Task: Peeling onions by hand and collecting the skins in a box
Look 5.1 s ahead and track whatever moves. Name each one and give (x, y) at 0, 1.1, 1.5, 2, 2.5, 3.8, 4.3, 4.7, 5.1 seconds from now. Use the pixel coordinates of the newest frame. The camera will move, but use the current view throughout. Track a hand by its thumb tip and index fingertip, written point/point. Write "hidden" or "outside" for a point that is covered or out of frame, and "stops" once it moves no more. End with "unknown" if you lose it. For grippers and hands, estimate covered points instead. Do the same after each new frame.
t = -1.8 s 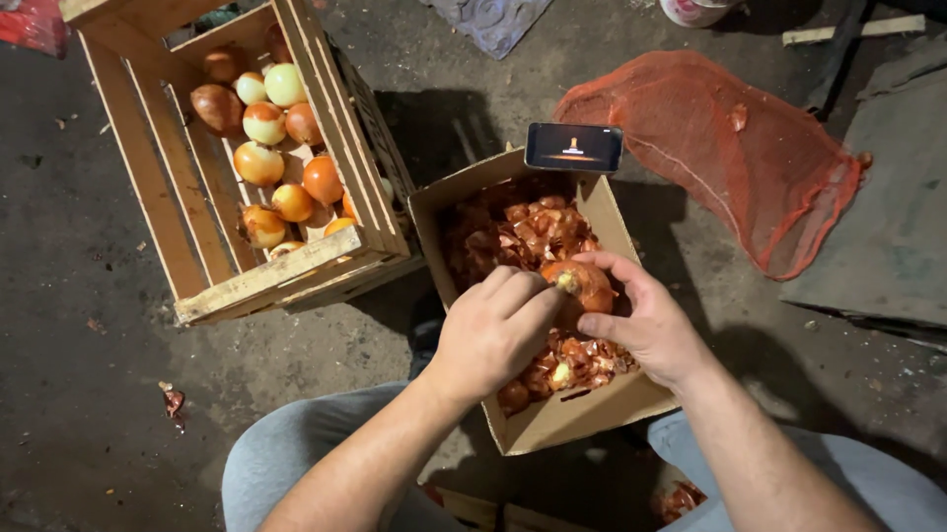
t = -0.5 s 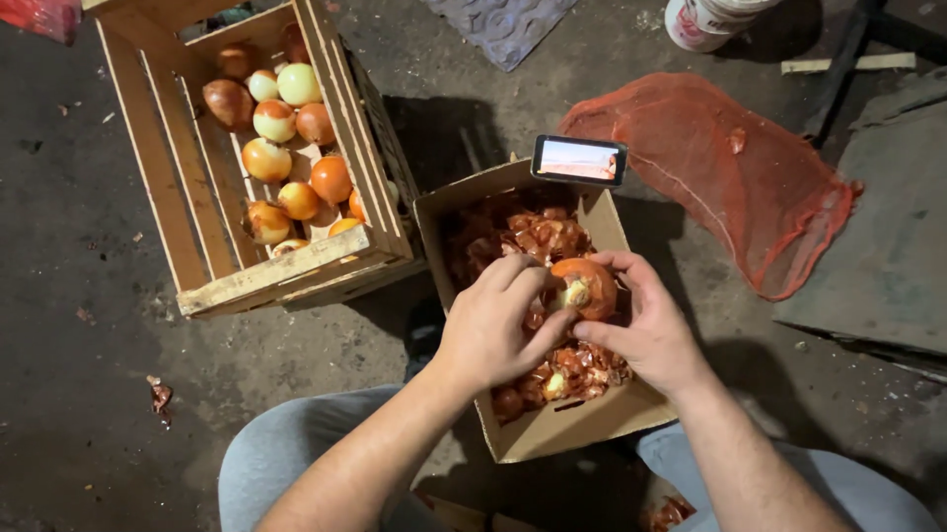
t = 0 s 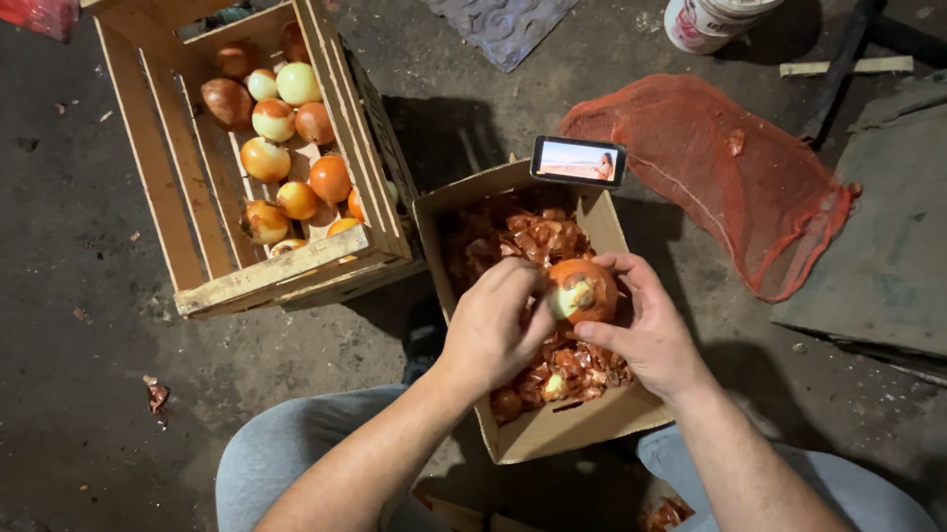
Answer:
large yellow onion: (582, 293) (597, 297) (595, 289) (589, 299) (592, 317) (599, 317) (596, 324) (602, 319) (594, 321)
left hand: (548, 297)/(543, 294) (572, 339)/(561, 287) (564, 334)/(554, 335) (532, 300)/(545, 258) (562, 322)/(568, 308) (565, 322)/(562, 318) (564, 321)/(559, 304) (567, 328)/(571, 303) (566, 324)/(556, 321)
right hand: (569, 337)/(597, 262) (598, 333)/(606, 259) (581, 315)/(600, 263) (567, 339)/(586, 260) (581, 349)/(586, 283) (601, 326)/(594, 277) (597, 329)/(584, 282) (610, 326)/(588, 294) (576, 347)/(583, 287)

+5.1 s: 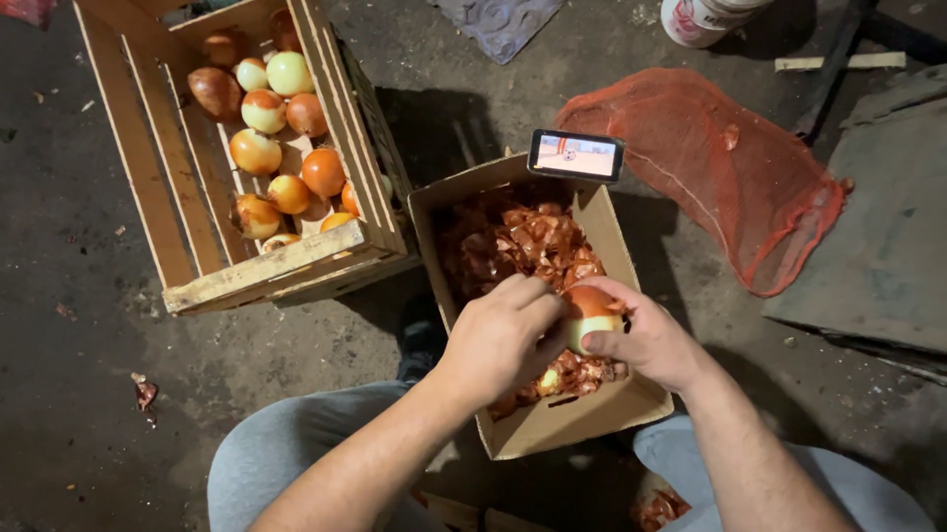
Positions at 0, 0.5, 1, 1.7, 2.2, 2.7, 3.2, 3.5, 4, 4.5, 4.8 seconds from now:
large yellow onion: (592, 319) (589, 330) (576, 335) (572, 349) (570, 334) (584, 314) (596, 310) (596, 297) (591, 304) (601, 332) (605, 302)
left hand: (565, 323)/(555, 320) (569, 329)/(566, 294) (525, 273)/(521, 267) (527, 273)/(531, 283) (498, 316)/(508, 300) (565, 308)/(562, 282) (518, 290)/(529, 257) (564, 321)/(552, 310) (560, 321)/(548, 313) (494, 275)/(481, 269) (517, 303)/(553, 256)
right hand: (573, 345)/(579, 284) (567, 359)/(574, 290) (576, 377)/(569, 301) (571, 382)/(556, 315) (585, 332)/(562, 295) (588, 318)/(587, 279) (616, 306)/(595, 271) (610, 304)/(607, 264) (590, 319)/(595, 271) (631, 324)/(573, 291) (652, 257)/(570, 305)

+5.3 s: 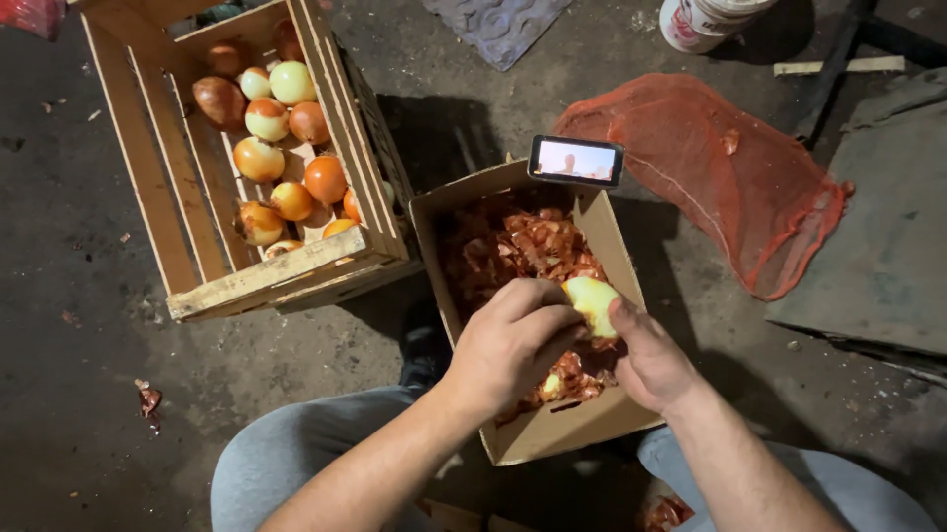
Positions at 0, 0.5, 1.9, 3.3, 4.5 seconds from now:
left hand: (584, 329)/(580, 315) (554, 301)/(554, 299) (585, 332)/(583, 319) (573, 318)/(574, 299) (568, 322)/(544, 320)
right hand: (619, 290)/(573, 289) (624, 305)/(582, 290) (623, 305)/(585, 287) (617, 287)/(594, 258) (578, 325)/(604, 271)

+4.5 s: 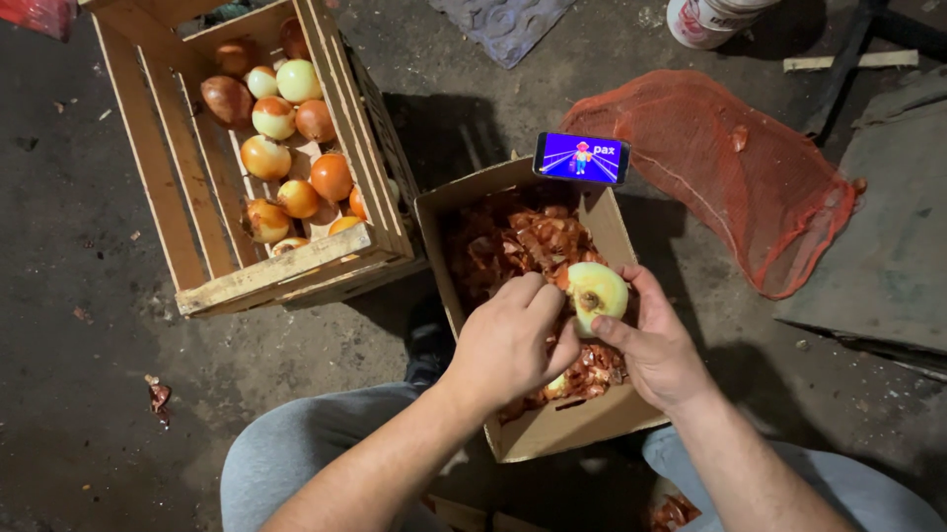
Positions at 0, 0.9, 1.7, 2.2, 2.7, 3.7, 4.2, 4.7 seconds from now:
large yellow onion: (595, 297) (605, 292) (622, 308) (614, 310) (615, 374) (579, 348) stops
small orange-brown onion: hidden (510, 410) (510, 410) (510, 410) hidden hidden hidden (615, 388)
left hand: (574, 321)/(549, 319) (513, 251)/(544, 249) (521, 259)/(522, 261) (522, 318)/(516, 299) (568, 424)/(557, 384) (518, 369)/(512, 351) (564, 355)/(557, 348) (601, 378)/(587, 345)
right hand: (584, 324)/(610, 269) (634, 311)/(616, 255) (651, 311)/(608, 272) (584, 325)/(615, 264) (592, 397)/(619, 356) (553, 419)/(558, 427) (613, 414)/(605, 362) (599, 409)/(600, 349)

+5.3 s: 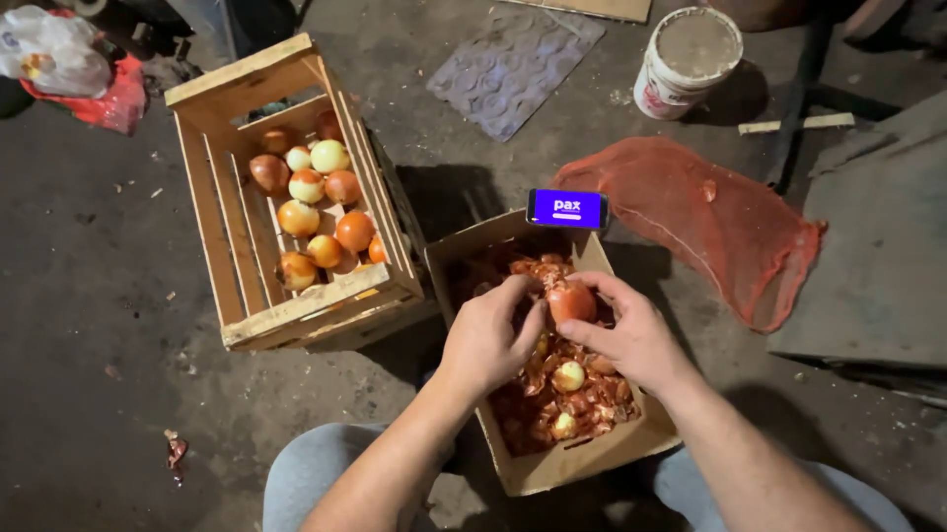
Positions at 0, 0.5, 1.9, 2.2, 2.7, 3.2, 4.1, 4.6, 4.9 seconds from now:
small orange-brown onion: (571, 304) (566, 320) (589, 319) (583, 313) (589, 300) (578, 319) stops
left hand: (542, 308)/(539, 292) (525, 295)/(509, 292) (571, 346)/(569, 291) (533, 290)/(535, 279) (533, 345)/(531, 281) (552, 320)/(563, 283) (553, 324)/(552, 308) (558, 324)/(551, 289) (536, 311)/(537, 295)
right hand: (552, 333)/(563, 283) (571, 326)/(569, 289) (568, 350)/(576, 276) (563, 345)/(575, 280) (603, 293)/(589, 263) (578, 317)/(572, 289) (578, 307)/(571, 276) (564, 341)/(573, 280) (565, 341)/(578, 282)

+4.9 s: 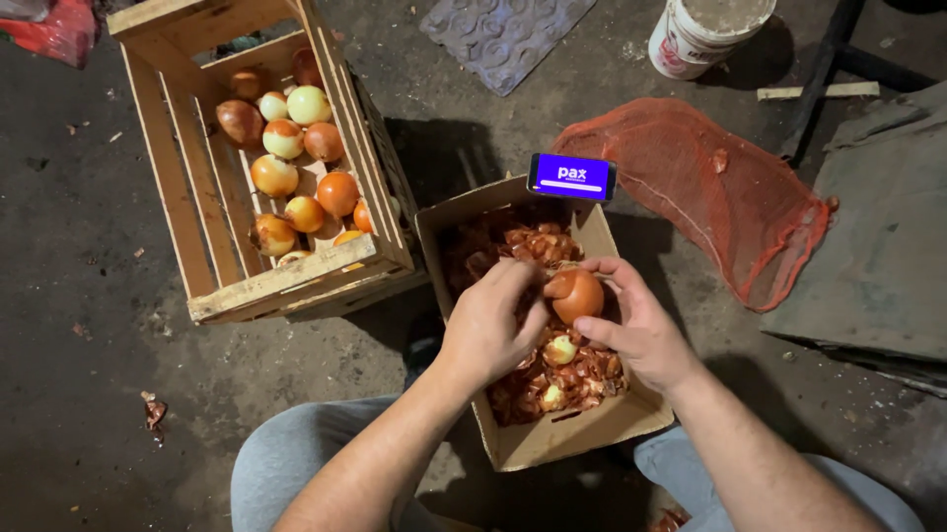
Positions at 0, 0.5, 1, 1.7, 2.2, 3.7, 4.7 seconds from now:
large yellow onion: (559, 350) (559, 350) (559, 350) (559, 350) (559, 350) (579, 328) (377, 234)
small orange-brown onion: (576, 296) (587, 302) (594, 322) (416, 181) (300, 176) stops
left hand: (539, 303)/(540, 284) (504, 268)/(512, 262) (564, 295)/(561, 288) (578, 461)/(600, 403) (524, 342)/(507, 296) (566, 390)/(582, 307) (421, 282)/(399, 214)
right hand: (567, 334)/(584, 269) (610, 301)/(585, 272) (602, 316)/(569, 286) (389, 307)/(417, 226) (611, 369)/(614, 337) (604, 314)/(605, 331) (563, 383)/(580, 364)

